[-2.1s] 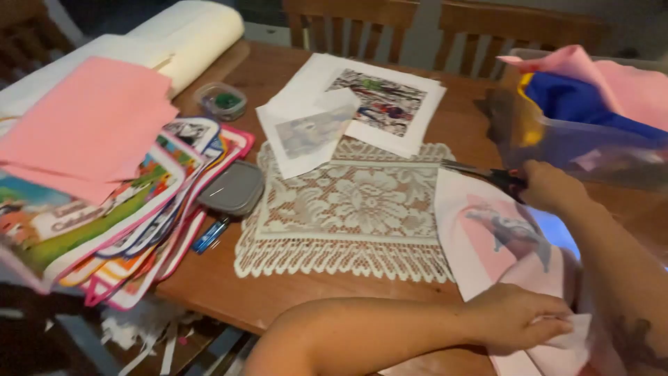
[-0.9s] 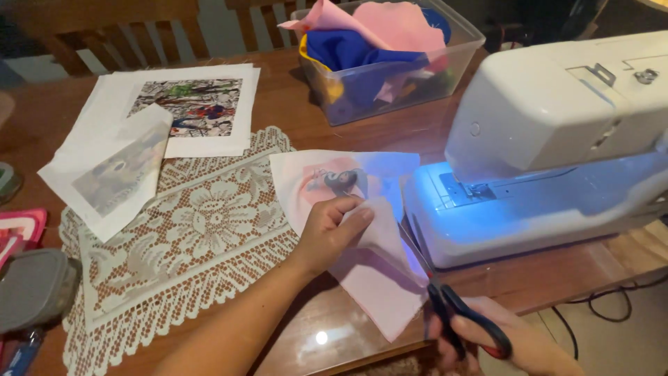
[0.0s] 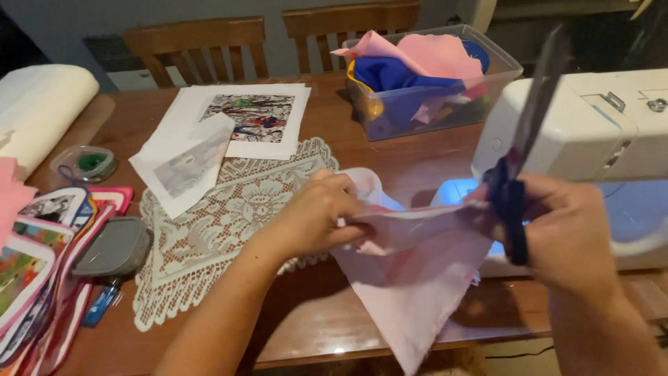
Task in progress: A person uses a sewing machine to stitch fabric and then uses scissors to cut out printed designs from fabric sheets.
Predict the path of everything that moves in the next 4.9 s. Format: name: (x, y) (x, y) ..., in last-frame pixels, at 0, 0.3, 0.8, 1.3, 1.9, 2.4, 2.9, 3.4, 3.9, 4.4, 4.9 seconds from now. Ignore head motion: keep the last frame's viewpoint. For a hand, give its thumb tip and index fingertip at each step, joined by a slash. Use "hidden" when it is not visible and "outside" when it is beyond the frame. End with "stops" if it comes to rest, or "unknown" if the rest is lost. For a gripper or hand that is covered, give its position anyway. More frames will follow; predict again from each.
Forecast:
black-handled scissors: (514, 167) (426, 129) (331, 88) (330, 170) outside outside outside outside outside outside outside
pink Kuromi printed fabric panel: (412, 256) (417, 237) (328, 237) (321, 241) (331, 238) (335, 238) (333, 239) (331, 236) (333, 242) (331, 249) (331, 252)
left hand: (368, 234)/(363, 233) (259, 197)/(265, 197) (264, 227)/(254, 196) (302, 282)/(295, 248) (321, 352)/(326, 369) (329, 361)/outside (328, 362)/outside (330, 366)/outside outside outside outside
right hand: (467, 217)/(477, 200) (557, 104)/(566, 93) (361, 115)/(367, 105) (338, 199)/(355, 186) outside outside outside outside outside outside outside

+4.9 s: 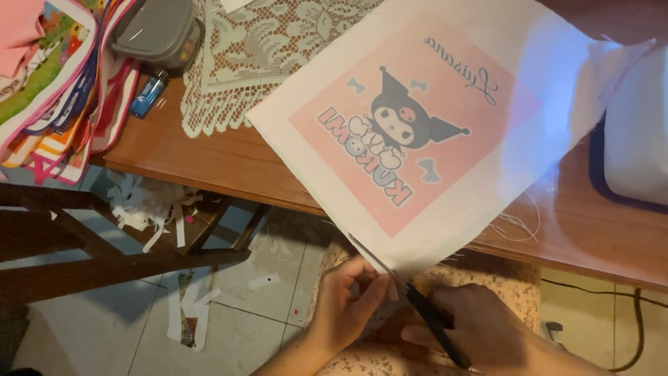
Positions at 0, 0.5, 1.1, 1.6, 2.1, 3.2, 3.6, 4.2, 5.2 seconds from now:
black-handled scissors: (402, 284) (398, 281) (396, 278) (393, 277) (397, 279) (375, 268) (376, 269) (364, 264) (348, 259)
pink Kuromi printed fabric panel: (422, 115) (420, 121) (420, 126) (422, 131) (417, 133) (418, 142) (417, 143) (415, 147) (409, 150)
left hand: (389, 276)/(386, 294) (389, 286)/(383, 297) (394, 291)/(399, 297) (397, 301)/(390, 307) (358, 259)/(356, 265) (371, 267)/(361, 283) (370, 269)/(367, 281) (369, 279)/(369, 283) (373, 285)/(364, 294)
right hand: (404, 333)/(443, 332) (402, 332)/(442, 330) (400, 327)/(436, 322) (397, 322)/(430, 316) (399, 322)/(434, 325) (388, 325)/(419, 318) (383, 319)/(410, 313) (368, 318)/(406, 313) (356, 308)/(398, 304)

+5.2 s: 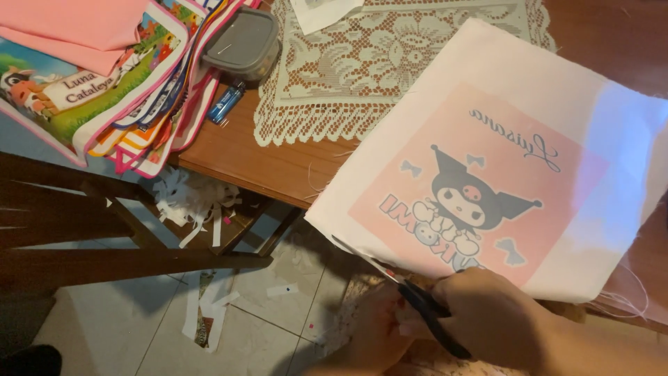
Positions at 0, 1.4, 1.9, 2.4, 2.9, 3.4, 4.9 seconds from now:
black-handled scissors: (397, 279) (365, 266) (359, 260) (351, 260) (350, 258) (365, 251) outside
pink Kuromi printed fabric panel: (480, 180) hidden (474, 179) (473, 181) (479, 185) (487, 178) (415, 153)
right hand: (403, 330)/(447, 332) (391, 310)/(419, 309) (396, 298)/(417, 298) (386, 290)/(408, 294) (378, 291)/(402, 293) (406, 287)/(425, 280) outside

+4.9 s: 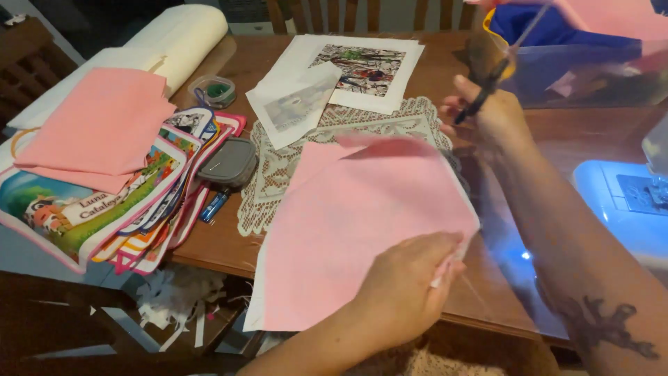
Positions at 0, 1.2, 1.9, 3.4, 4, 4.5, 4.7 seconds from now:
black-handled scissors: (497, 71) (424, 176) (487, 369) outside outside outside outside
pink Kuromi printed fabric panel: (360, 225) (390, 215) (404, 203) (405, 210) (409, 210) stops
left hand: (451, 269)/(453, 250) (323, 262)/(333, 265) (389, 313)/(384, 335) (398, 333)/(402, 325) (401, 336)/(405, 328) (403, 345)/(405, 343) (403, 346)/(406, 347)
right hand: (452, 80)/(454, 95) (448, 195)/(456, 176) outside outside outside outside outside

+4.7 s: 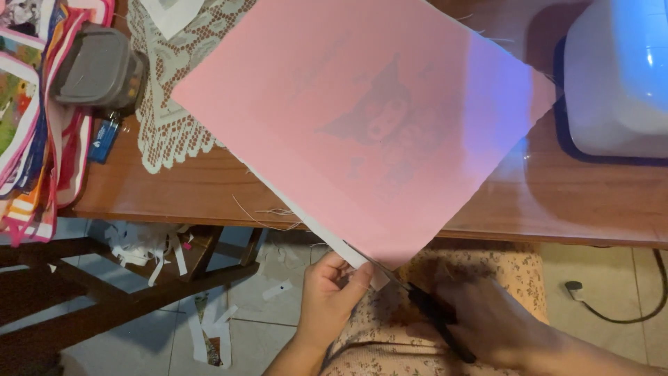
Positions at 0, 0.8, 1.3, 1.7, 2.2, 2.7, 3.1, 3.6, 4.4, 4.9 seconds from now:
pink Kuromi printed fabric panel: (367, 110) (370, 119) (368, 124) (368, 124) (364, 116) (361, 118) (364, 125) (367, 127) (367, 130) (371, 134)
left hand: (369, 267)/(372, 266) (381, 277)/(366, 295) (359, 263)/(363, 256) (335, 269)/(323, 263) (414, 246)/(382, 182) (316, 238)/(314, 219) (334, 262)/(342, 267) (354, 262)/(361, 257) (360, 271)/(367, 281) (368, 278)/(374, 290)
right hand: (408, 330)/(449, 326) (402, 335)/(442, 318) (405, 331)/(444, 328) (400, 333)/(442, 321) (401, 332)/(435, 315) (403, 339)/(436, 326) (404, 339)/(445, 330) (398, 336)/(435, 325) (401, 333)/(435, 321) (404, 332)/(431, 312)

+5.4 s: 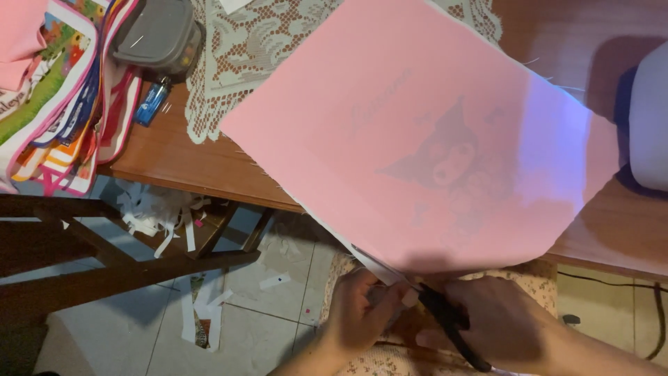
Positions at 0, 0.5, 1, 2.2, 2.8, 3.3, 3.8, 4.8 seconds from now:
black-handled scissors: (416, 287) (421, 293) (415, 289) (407, 284) (409, 282) (401, 278) (394, 275) (384, 275)
pink Kuromi printed fabric panel: (423, 141) (423, 142) (425, 145) (426, 153) (427, 156) (433, 159) stops
left hand: (402, 289)/(409, 288) (374, 262)/(382, 257) (378, 267)/(387, 278) (396, 275)/(410, 264) (367, 266)/(385, 264) (367, 263)/(372, 277) (369, 265)/(370, 281) (375, 269)/(383, 266)
right hand: (420, 335)/(441, 324) (425, 332)/(447, 323) (423, 332)/(426, 303) (417, 300)/(379, 259) (418, 329)/(446, 317) (404, 329)/(403, 287) (401, 328)/(424, 309) (385, 319)/(428, 309)

